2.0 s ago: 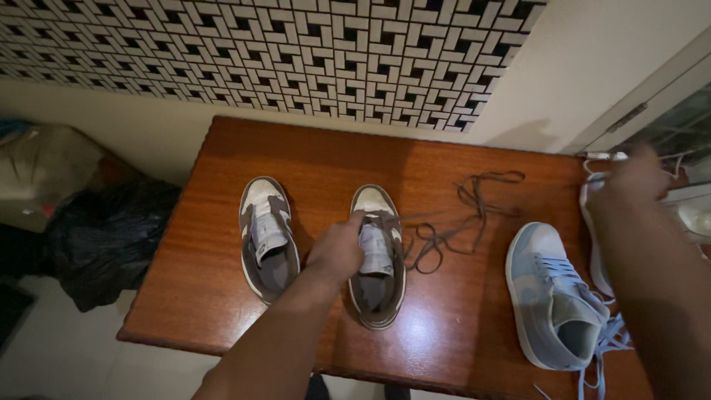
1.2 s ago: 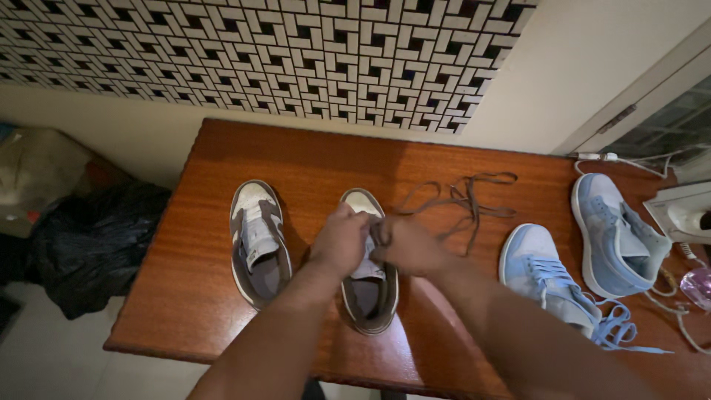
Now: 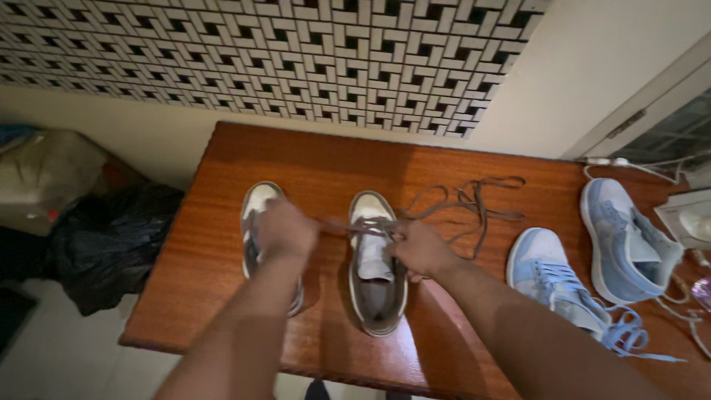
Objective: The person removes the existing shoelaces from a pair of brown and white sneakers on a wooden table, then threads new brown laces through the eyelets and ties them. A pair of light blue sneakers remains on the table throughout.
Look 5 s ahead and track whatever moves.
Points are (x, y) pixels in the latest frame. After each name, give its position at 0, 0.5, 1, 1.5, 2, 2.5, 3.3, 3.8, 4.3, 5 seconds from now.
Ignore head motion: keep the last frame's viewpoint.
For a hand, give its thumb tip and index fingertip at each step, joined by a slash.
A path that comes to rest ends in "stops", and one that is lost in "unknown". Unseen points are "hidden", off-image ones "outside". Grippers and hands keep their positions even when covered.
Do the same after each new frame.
brown shoelace: (353, 227) (383, 227) (362, 222) (372, 220) (366, 222) (367, 223) (386, 220) (380, 223) (377, 224) (368, 225)
left hand: (315, 221)/(284, 210) (373, 237)/(384, 227) (241, 186)/(221, 184) (367, 230)/(350, 222) (366, 235)/(360, 230) (367, 244)/(363, 235) (365, 243)/(361, 231) (363, 243)/(358, 230) stops
right hand: (385, 251)/(383, 242) (394, 248)/(392, 247) (389, 247)/(390, 244) (390, 225)/(391, 218) (377, 235)/(382, 229) (380, 228)/(381, 217) (418, 200)/(420, 182) (395, 226)/(399, 214) (389, 238)/(381, 222) (373, 239)/(372, 228)

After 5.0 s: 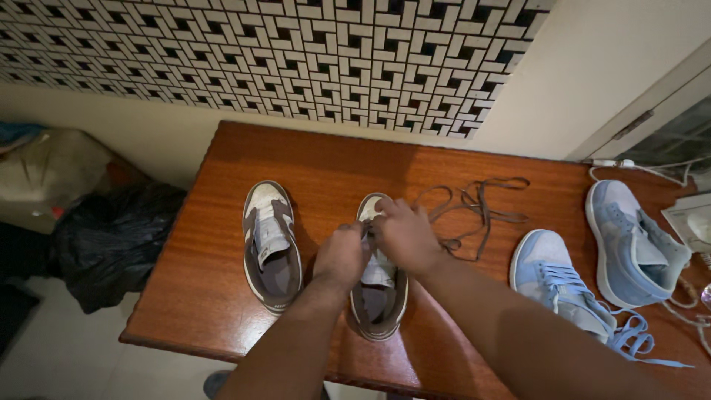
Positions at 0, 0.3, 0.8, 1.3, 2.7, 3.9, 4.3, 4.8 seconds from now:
brown shoelace: (374, 227) (390, 223) (416, 228) (396, 226) (387, 231) (376, 223) (376, 224) (391, 225)
left hand: (365, 246)/(360, 233) (362, 250)/(361, 235) (365, 247)/(360, 231) (363, 247)/(382, 231) (368, 236)/(371, 227) (340, 215)/(343, 208) (354, 232)/(359, 213) (376, 235)/(383, 227)
right hand: (379, 241)/(379, 230) (439, 196)/(442, 204) (445, 203)/(461, 191) (400, 244)/(405, 225) (386, 249)/(397, 232) (394, 245)/(406, 226) (393, 246)/(405, 230) (397, 243)/(403, 212)

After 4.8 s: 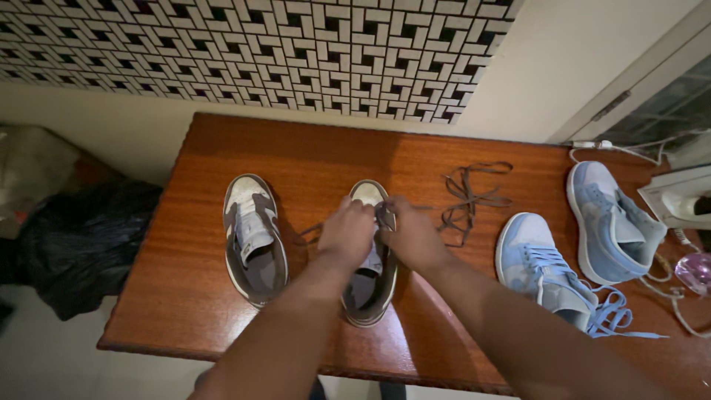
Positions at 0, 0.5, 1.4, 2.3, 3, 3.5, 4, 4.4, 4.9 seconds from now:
brown and white sneaker: (370, 256) (371, 257) (368, 270) (358, 254) (363, 263) (366, 264) (365, 265) (362, 268) (356, 270)
brown shoelace: (375, 214) (341, 219) (356, 227) (366, 212) (364, 218) (376, 214) (367, 218) (408, 213) (352, 216)
left hand: (361, 226)/(368, 217) (268, 198)/(252, 194) (334, 235)/(340, 225) (336, 219)/(318, 201) (355, 234)/(357, 224) (350, 235)/(357, 228) (351, 236)/(363, 224) (341, 244)/(351, 231) (338, 241)/(354, 222)
right hand: (382, 233)/(387, 201) (377, 236)/(386, 206) (365, 244)/(378, 237) (383, 219)/(391, 217) (377, 211)/(381, 211) (399, 202)/(402, 210) (372, 219)/(370, 220) (458, 178)/(457, 176) (364, 222)/(366, 214)

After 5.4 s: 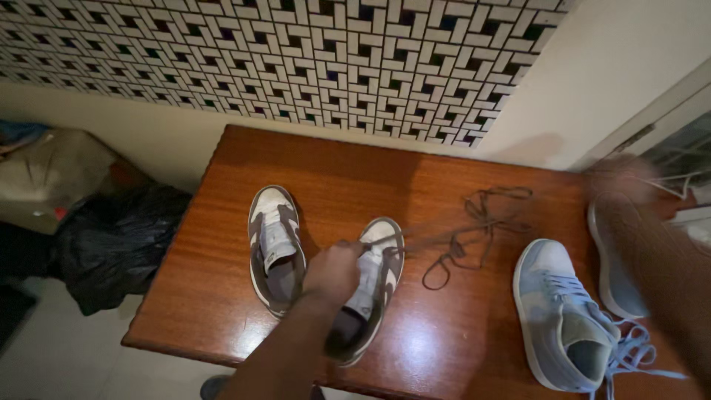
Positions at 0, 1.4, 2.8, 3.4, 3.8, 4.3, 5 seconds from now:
brown and white sneaker: (367, 289) (363, 286) (349, 282) (343, 279) (340, 281) (347, 281) (368, 277)
brown shoelace: (433, 238) (439, 242) (494, 241) (450, 232) (458, 227) stops
left hand: (349, 264)/(361, 251) (347, 256)/(347, 245) (363, 262)/(353, 252) (361, 256)/(349, 251) (352, 243)/(342, 252) (329, 258)/(329, 242) (349, 266)/(343, 254)
right hand: (559, 204)/(569, 196) (484, 196)/(501, 198) (631, 213)/(641, 206) (361, 244)/(366, 241) (475, 227)/(479, 215) (355, 274)/(369, 251) (386, 270)/(388, 252)

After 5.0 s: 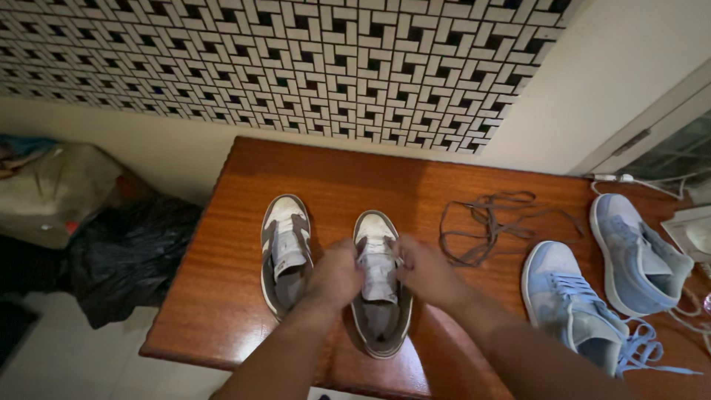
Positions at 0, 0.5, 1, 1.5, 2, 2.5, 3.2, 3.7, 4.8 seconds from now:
brown and white sneaker: (379, 282) (384, 284) (379, 282) (376, 283) (366, 287) (307, 275) (293, 270) (302, 265) (302, 265)
brown and white sneaker: (287, 254) (287, 254) (287, 254) (287, 254) (286, 250) (267, 248) (241, 241) (246, 263) (246, 263)
brown shoelace: (467, 232) (467, 232) (467, 232) (467, 232) (467, 232) (467, 232) (467, 232) (482, 232) (471, 240)
left hand: (360, 271)/(354, 259) (358, 268)/(355, 254) (363, 272)/(365, 241) (347, 248)/(333, 246) (321, 271)/(305, 281) (303, 291)/(271, 275) (268, 284)/(244, 268) (302, 258)/(280, 232) (455, 157)/(468, 163)
right hand: (397, 275)/(398, 257) (405, 267)/(392, 245) (397, 269)/(387, 243) (387, 277)/(383, 258) (372, 258)/(373, 243) (322, 240)/(330, 232) (402, 244)/(404, 245) (454, 255)/(465, 260) (460, 246)/(444, 208)

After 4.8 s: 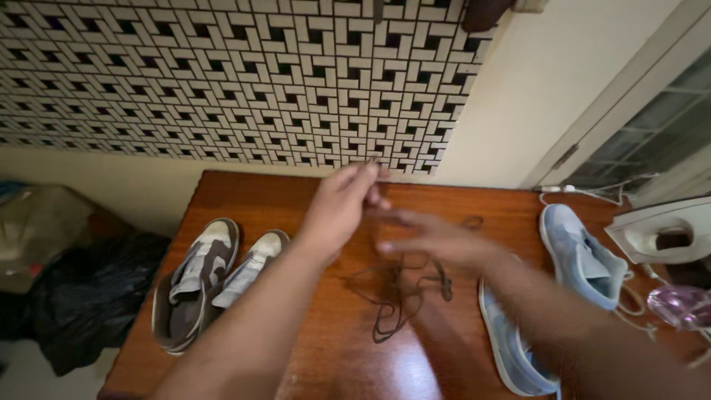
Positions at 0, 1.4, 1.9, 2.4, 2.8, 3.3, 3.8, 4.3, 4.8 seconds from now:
brown shoelace: (383, 239) (452, 116) (428, 134) (525, 123) (459, 194) (348, 207) (323, 269) (327, 264) (309, 278)
left hand: (371, 167)/(388, 172) (380, 165)/(399, 189) (447, 160)/(441, 160) (371, 203)/(371, 209) (332, 274)/(326, 284) (290, 250)/(311, 256) (333, 238)/(343, 236) (325, 307)/(330, 320) (307, 326)/(306, 335)
right hand: (387, 248)/(379, 215) (454, 94)/(435, 96) (440, 14)/(421, 4) unknown

